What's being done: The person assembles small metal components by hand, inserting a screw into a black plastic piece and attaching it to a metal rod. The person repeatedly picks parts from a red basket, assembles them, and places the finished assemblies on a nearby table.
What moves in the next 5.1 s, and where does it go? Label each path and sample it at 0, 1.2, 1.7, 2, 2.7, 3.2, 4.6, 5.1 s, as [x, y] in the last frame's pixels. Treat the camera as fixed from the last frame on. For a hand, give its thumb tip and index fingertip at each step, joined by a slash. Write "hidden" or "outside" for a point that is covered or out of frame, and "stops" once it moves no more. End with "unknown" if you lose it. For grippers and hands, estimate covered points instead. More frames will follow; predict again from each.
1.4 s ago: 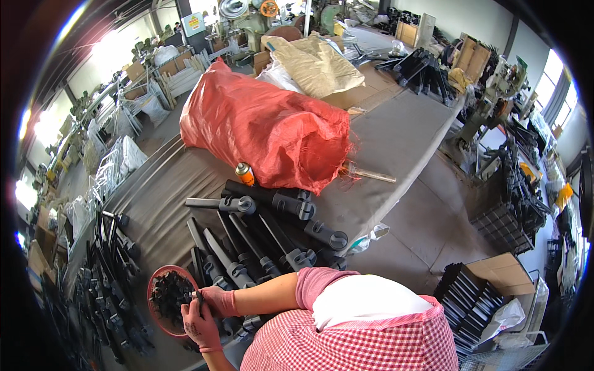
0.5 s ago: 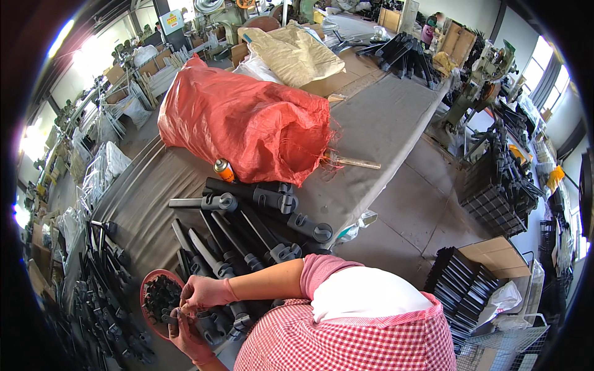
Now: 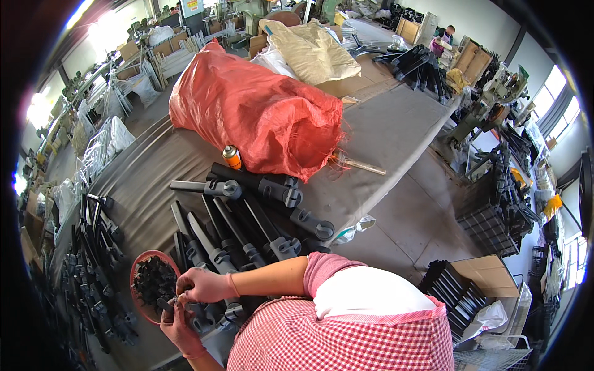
small black plastic clip: [165, 305] [178, 307] [198, 337] [170, 335] hidden hidden [159, 327] [159, 327]
small black plastic clip: hidden hidden hidden hidden hidden [146, 290] [165, 341] [155, 339]
left hand: [175, 303]/[175, 299] [184, 318]/[181, 308] [200, 343]/[199, 335] [194, 363]/[193, 359] [147, 281]/[147, 282] [142, 285]/[145, 283] [169, 338]/[165, 339] [176, 275]/[171, 275]
right hand: [181, 296]/[183, 295] [187, 309]/[185, 307] [208, 342]/[203, 337] [177, 337]/[176, 333] [188, 321]/[189, 322] [183, 296]/[185, 297] [184, 307]/[186, 311] [187, 288]/[188, 293]

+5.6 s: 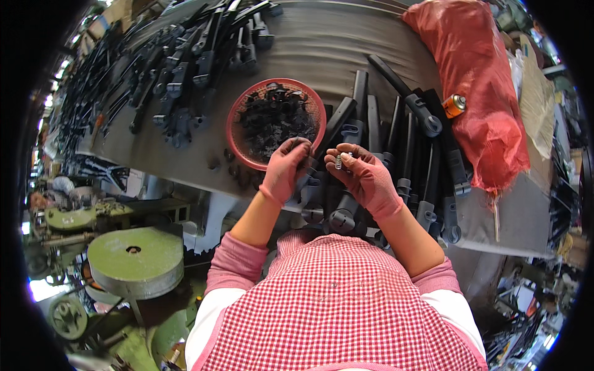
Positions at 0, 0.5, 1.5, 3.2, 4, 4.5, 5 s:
small black plastic clip: [304, 154] [298, 186] [296, 192] [220, 176] stops
small black plastic clip: hidden hidden hidden [297, 129] [313, 188] [297, 188] [306, 200]
small metal spring: [339, 162] [319, 183] hidden hidden hidden hidden hidden
small metal spring: hidden hidden hidden [325, 158] [327, 196] [328, 188] [320, 204]
left hand: [306, 148]/[308, 144] [314, 184]/[317, 178] [292, 211]/[293, 206] [291, 138]/[292, 136] [324, 200]/[322, 193] [312, 197]/[311, 187] [316, 209]/[316, 198]
right hand: [347, 154]/[341, 147] [329, 177]/[322, 175] [302, 201]/[300, 198] [342, 156]/[332, 160] [331, 202]/[325, 198] [335, 194]/[325, 190] [329, 207]/[319, 205]

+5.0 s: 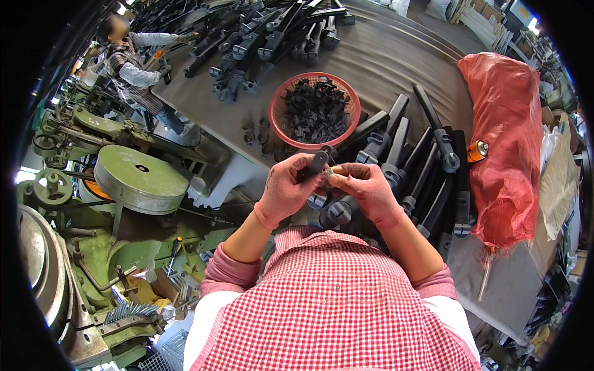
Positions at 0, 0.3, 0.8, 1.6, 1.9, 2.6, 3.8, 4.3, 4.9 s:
small black plastic clip: [316, 163] [311, 161] [311, 168] [301, 155] [326, 164] [303, 154] [307, 164] [251, 164] hidden
small metal spring: [328, 171] [327, 169] [325, 180] [342, 156] [340, 156] [310, 165] hidden hidden hidden
small metal spring: hidden hidden hidden hidden hidden hidden hidden [322, 179] [351, 172]
left hand: [322, 174]/[326, 165] [321, 173]/[323, 163] [320, 184]/[322, 172] [313, 167]/[317, 164] [326, 175]/[326, 162] [295, 162]/[301, 164] [301, 173]/[302, 174] [253, 170]/[249, 167] [303, 120]/[303, 115]
right hand: [334, 175]/[326, 173] [335, 170]/[324, 169] [336, 173]/[327, 188] [345, 167]/[345, 159] [334, 161]/[334, 152] [318, 167]/[318, 163] [312, 175]/[312, 175] [323, 173]/[325, 182] [357, 173]/[353, 173]

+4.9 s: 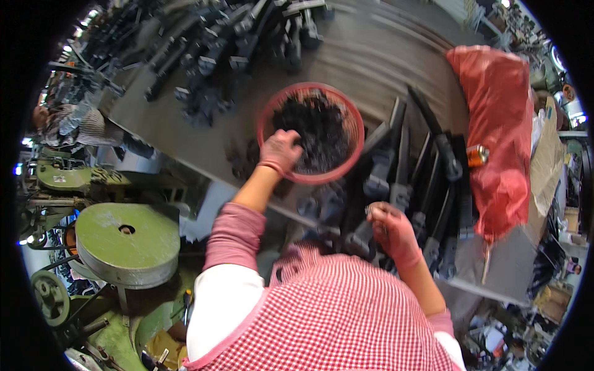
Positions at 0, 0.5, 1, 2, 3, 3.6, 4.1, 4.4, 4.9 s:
small black plastic clip: hidden hidden [312, 131] [297, 198] hidden hidden hidden hidden hidden
small black plastic clip: hidden hidden hidden hidden hidden hidden [323, 142] [317, 181] [300, 186]
small metal spring: [369, 211] [375, 207] [348, 202] [303, 212] hidden hidden hidden hidden hidden
small metal spring: hidden hidden hidden hidden hidden [335, 192] [340, 159] [341, 185] [324, 198]
left hand: [298, 144]/[297, 137] [316, 147]/[318, 140] [313, 128]/[313, 128] [287, 209]/[292, 199] [248, 135]/[246, 128] [305, 127]/[299, 119] [325, 147]/[329, 147] [334, 189]/[340, 183] [321, 188]/[325, 187]
right hand: [377, 212]/[371, 211] [382, 206]/[378, 206] [355, 201]/[353, 200] [305, 219]/[296, 211] [337, 198]/[328, 196] [340, 193]/[335, 189] [344, 165]/[340, 164] [345, 188]/[335, 187] [345, 190]/[343, 183]

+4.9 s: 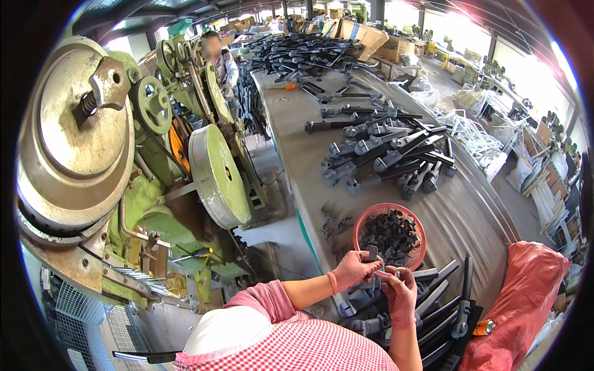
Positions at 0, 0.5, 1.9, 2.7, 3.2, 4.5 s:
small black plastic clip: [370, 254] [381, 248] hidden hidden hidden hidden
small black plastic clip: hidden hidden hidden hidden [391, 227] [333, 280]
small metal spring: [379, 270] [385, 258] hidden hidden hidden hidden
left hand: [381, 264]/[382, 266] [373, 251]/[379, 259] [318, 225]/[313, 226] [376, 237]/[372, 237] [386, 228]/[387, 233] [318, 270]/[322, 271]
right hand: [394, 273]/[395, 270] [389, 268]/[390, 260] [365, 264]/[363, 256] [392, 279]/[389, 278] [399, 245]/[398, 243] [333, 288]/[336, 283]

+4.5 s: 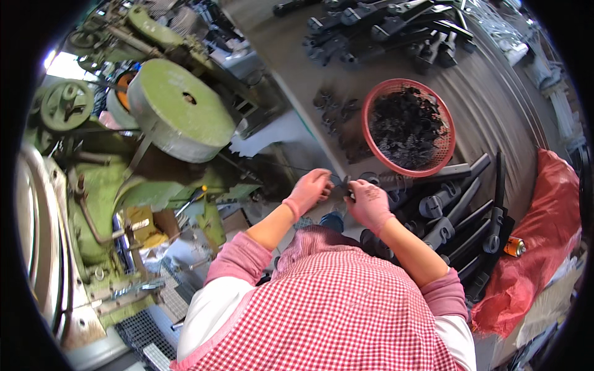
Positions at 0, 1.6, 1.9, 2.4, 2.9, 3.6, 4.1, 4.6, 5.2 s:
small black plastic clip: hidden [382, 128] [393, 126] [424, 128] [429, 125] [416, 128] [364, 189] hidden hidden
small metal spring: hidden [412, 143] [422, 133] [425, 136] [429, 141] [420, 144] hidden hidden hidden
left hand: [326, 175]/[332, 175] [381, 136]/[382, 135] [394, 134]/[394, 132] [417, 140]/[420, 129] [419, 134]/[422, 130] [411, 140]/[411, 138] [357, 196]/[361, 187] [345, 140]/[348, 137] [406, 130]/[410, 132]
right hand: [348, 197]/[351, 189] [411, 148]/[412, 148] [428, 131]/[426, 130] [426, 137]/[420, 133] [437, 147]/[429, 137] [427, 148]/[420, 142] [363, 202]/[358, 203] [339, 172]/[339, 170] [401, 189]/[396, 193]

